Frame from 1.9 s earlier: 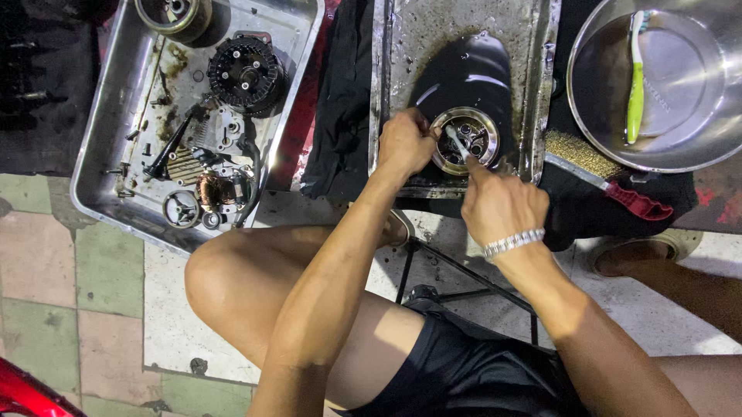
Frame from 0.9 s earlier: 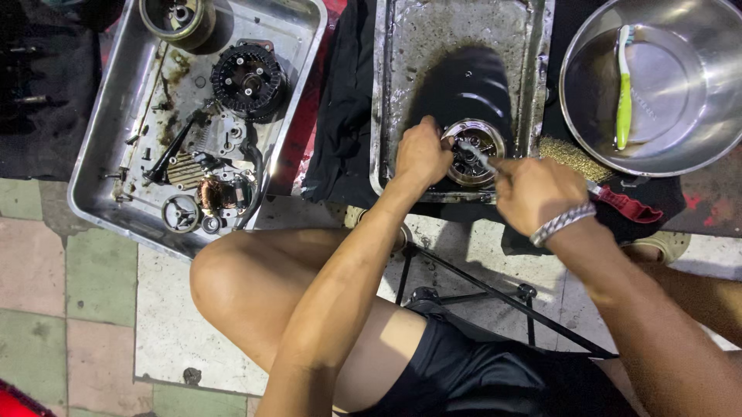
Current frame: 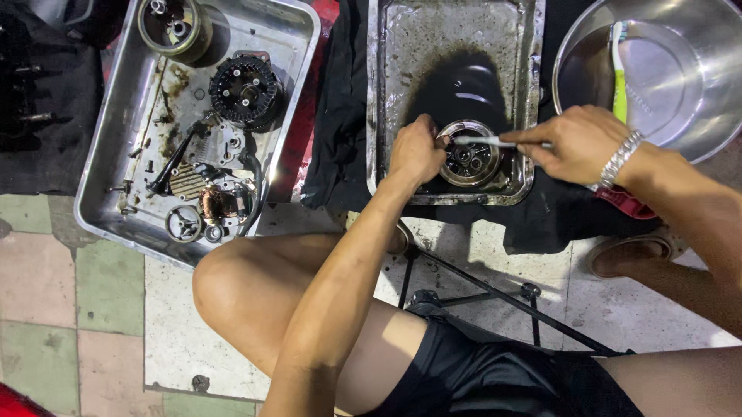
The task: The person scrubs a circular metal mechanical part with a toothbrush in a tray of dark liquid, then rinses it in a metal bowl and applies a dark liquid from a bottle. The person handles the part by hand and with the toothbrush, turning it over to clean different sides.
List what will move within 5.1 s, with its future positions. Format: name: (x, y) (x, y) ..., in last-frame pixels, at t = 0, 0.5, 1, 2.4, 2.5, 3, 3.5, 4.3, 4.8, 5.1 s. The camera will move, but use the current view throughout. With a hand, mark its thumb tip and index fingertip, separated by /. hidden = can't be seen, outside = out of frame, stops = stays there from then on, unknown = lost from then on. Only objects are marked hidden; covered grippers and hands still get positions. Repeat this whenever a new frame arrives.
grey-white toothbrush: (506, 142) (504, 148) (504, 153) (506, 157) (504, 158) (506, 161) (535, 165) (532, 170) (529, 163) (523, 153)
left hand: (444, 139)/(432, 134) (447, 142)/(433, 136) (444, 143)/(433, 136) (446, 147)/(434, 142) (446, 149)/(433, 143) (449, 147)/(435, 143) (445, 147)/(433, 139) (445, 145)/(433, 145) stops
right hand: (526, 151)/(510, 142) (521, 156)/(503, 147) (522, 161)/(498, 150) (525, 171)/(495, 154) (525, 166)/(506, 156) (527, 171)/(504, 162) (542, 179)/(530, 164) (536, 185)/(529, 170) (536, 182)/(527, 166) (532, 177)/(522, 158)

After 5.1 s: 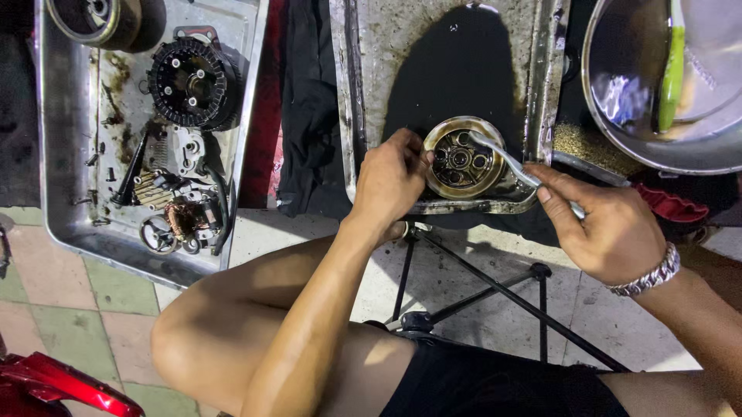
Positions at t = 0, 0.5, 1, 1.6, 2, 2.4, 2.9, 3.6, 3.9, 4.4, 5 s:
round metal clutch hub: (463, 156) (462, 157) (461, 119) (444, 109) (444, 108) (446, 111) (446, 114) (454, 89) (467, 85) (471, 91) (443, 87)
grey-white toothbrush: (529, 177) (538, 156) (561, 174) (531, 195) (512, 196) stops
green and white toothbrush: (676, 49) (676, 49) (676, 49) (676, 49) (645, 42) (617, 89) (519, 132) (604, 97) (649, 83) (656, 68) (601, 102)
left hand: (431, 155)/(421, 151) (439, 160)/(422, 156) (418, 179)/(436, 147) (420, 116)/(404, 117) (422, 115)/(405, 120) (422, 117)/(403, 120) (423, 118)/(405, 120) (424, 126)/(419, 113) (420, 141)/(440, 114) (424, 146)/(443, 121) (418, 106)/(398, 109)
right hand: (542, 194)/(532, 166) (567, 187)/(555, 156) (560, 183)/(556, 153) (548, 186)/(559, 178) (650, 98)/(676, 78) (650, 135)/(646, 116) (577, 172)/(556, 141) (636, 147)/(628, 125) (667, 125)/(674, 102) (667, 112)/(671, 89) (637, 150)/(623, 130)

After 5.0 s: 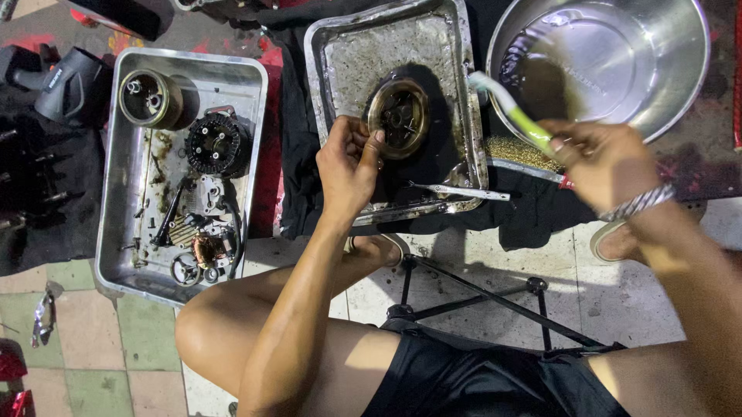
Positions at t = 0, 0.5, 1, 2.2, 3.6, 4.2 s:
round metal clutch hub: (398, 118) (405, 120) (403, 117) (402, 118) (433, 141) (433, 144)
green and white toothbrush: (521, 118) (461, 147) (488, 126) (571, 68) stops
left hand: (381, 132)/(368, 136) (388, 131)/(377, 134) (388, 136)/(378, 130) (377, 132)/(368, 133) (398, 154)/(392, 146) (396, 151)/(391, 144)
right hand: (559, 150)/(547, 138) (504, 176)/(484, 156) (533, 160)/(519, 142) (474, 192)/(473, 174) (471, 173)/(476, 162) (468, 178)/(473, 169)

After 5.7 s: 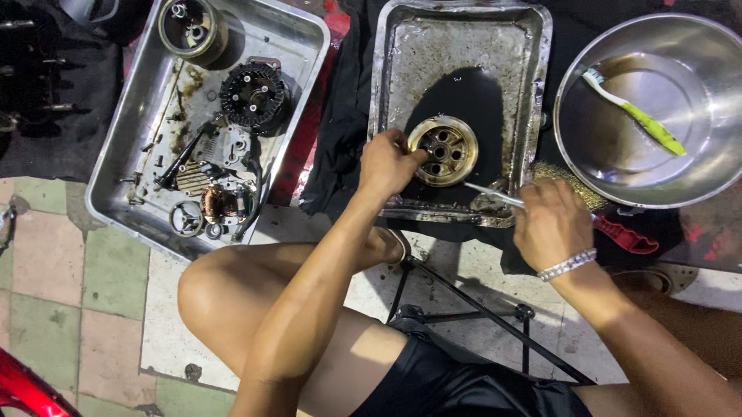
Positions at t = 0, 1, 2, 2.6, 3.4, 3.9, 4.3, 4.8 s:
round metal clutch hub: (442, 151) (442, 157) (446, 172) stops
grey-white toothbrush: (509, 199) (466, 167) (482, 170) (481, 161) (481, 163) (481, 167) (480, 161) (481, 160)
left hand: (423, 156)/(406, 149) (414, 160)/(414, 132) (425, 164)/(432, 145) stops
right hand: (520, 208)/(527, 196) (499, 188)/(473, 168) (526, 204)/(487, 171) (523, 190)/(488, 172) (524, 189)/(483, 170) (526, 192)/(484, 167) (522, 190)/(490, 169) (521, 195)/(486, 164)

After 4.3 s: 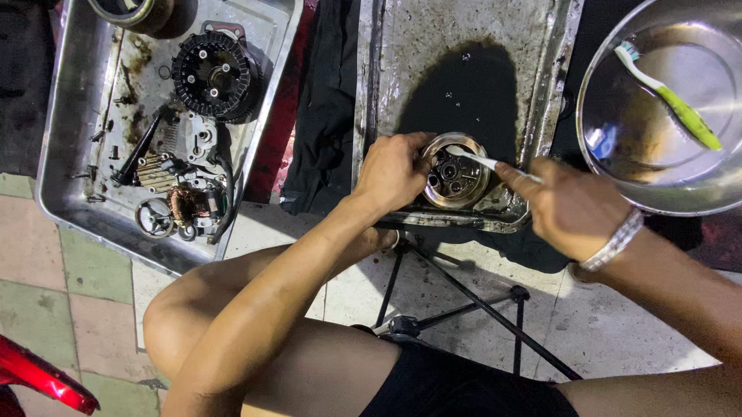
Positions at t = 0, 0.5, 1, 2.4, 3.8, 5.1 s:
round metal clutch hub: (454, 170) (455, 172) (457, 174) (457, 177) (460, 141) (456, 151)
grey-white toothbrush: (496, 166) (498, 166) (498, 175) (500, 175) (528, 181) (541, 180)
left hand: (431, 160)/(435, 136) (433, 161)/(436, 136) (431, 164)/(437, 140) (434, 164)/(440, 141) (452, 190)/(488, 159) (426, 144)/(429, 113)
right hand: (541, 196)/(505, 166) (540, 203)/(501, 163) (546, 205)/(506, 171) (543, 206)/(502, 172) (555, 206)/(529, 179) (557, 202)/(543, 172)

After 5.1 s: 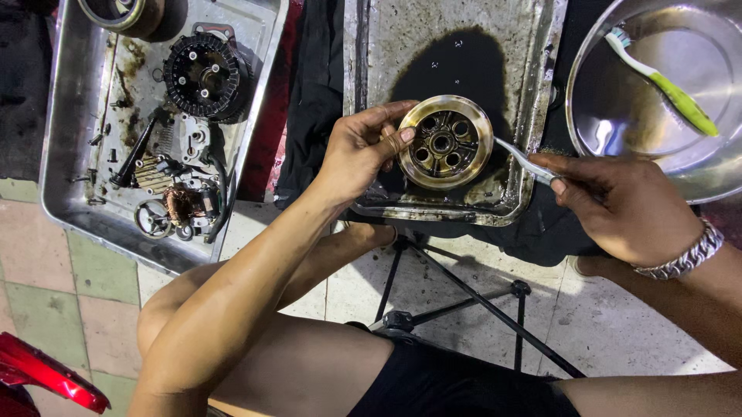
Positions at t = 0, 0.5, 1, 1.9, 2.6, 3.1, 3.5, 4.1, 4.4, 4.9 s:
round metal clutch hub: (445, 141) (448, 141) (432, 144) (448, 145) (459, 148) (461, 150) (461, 152) stops
grey-white toothbrush: (533, 168) (536, 168) (511, 162) (492, 166) (488, 143) (502, 120) (495, 123) (502, 125) (506, 127) (498, 137)
left hand: (414, 136)/(417, 105) (415, 138)/(419, 112) (408, 144)/(397, 113) (412, 150)/(409, 139) (426, 157)/(428, 120) (427, 150)/(432, 119) stops
right hand: (549, 189)/(535, 159) (553, 186)/(543, 159) (528, 184)/(509, 157) (514, 184)/(496, 157) (541, 160)/(487, 138) (577, 122)/(511, 120) (569, 129)/(500, 120) (578, 126)/(510, 125) (584, 130)/(514, 129) (564, 146)/(500, 134)

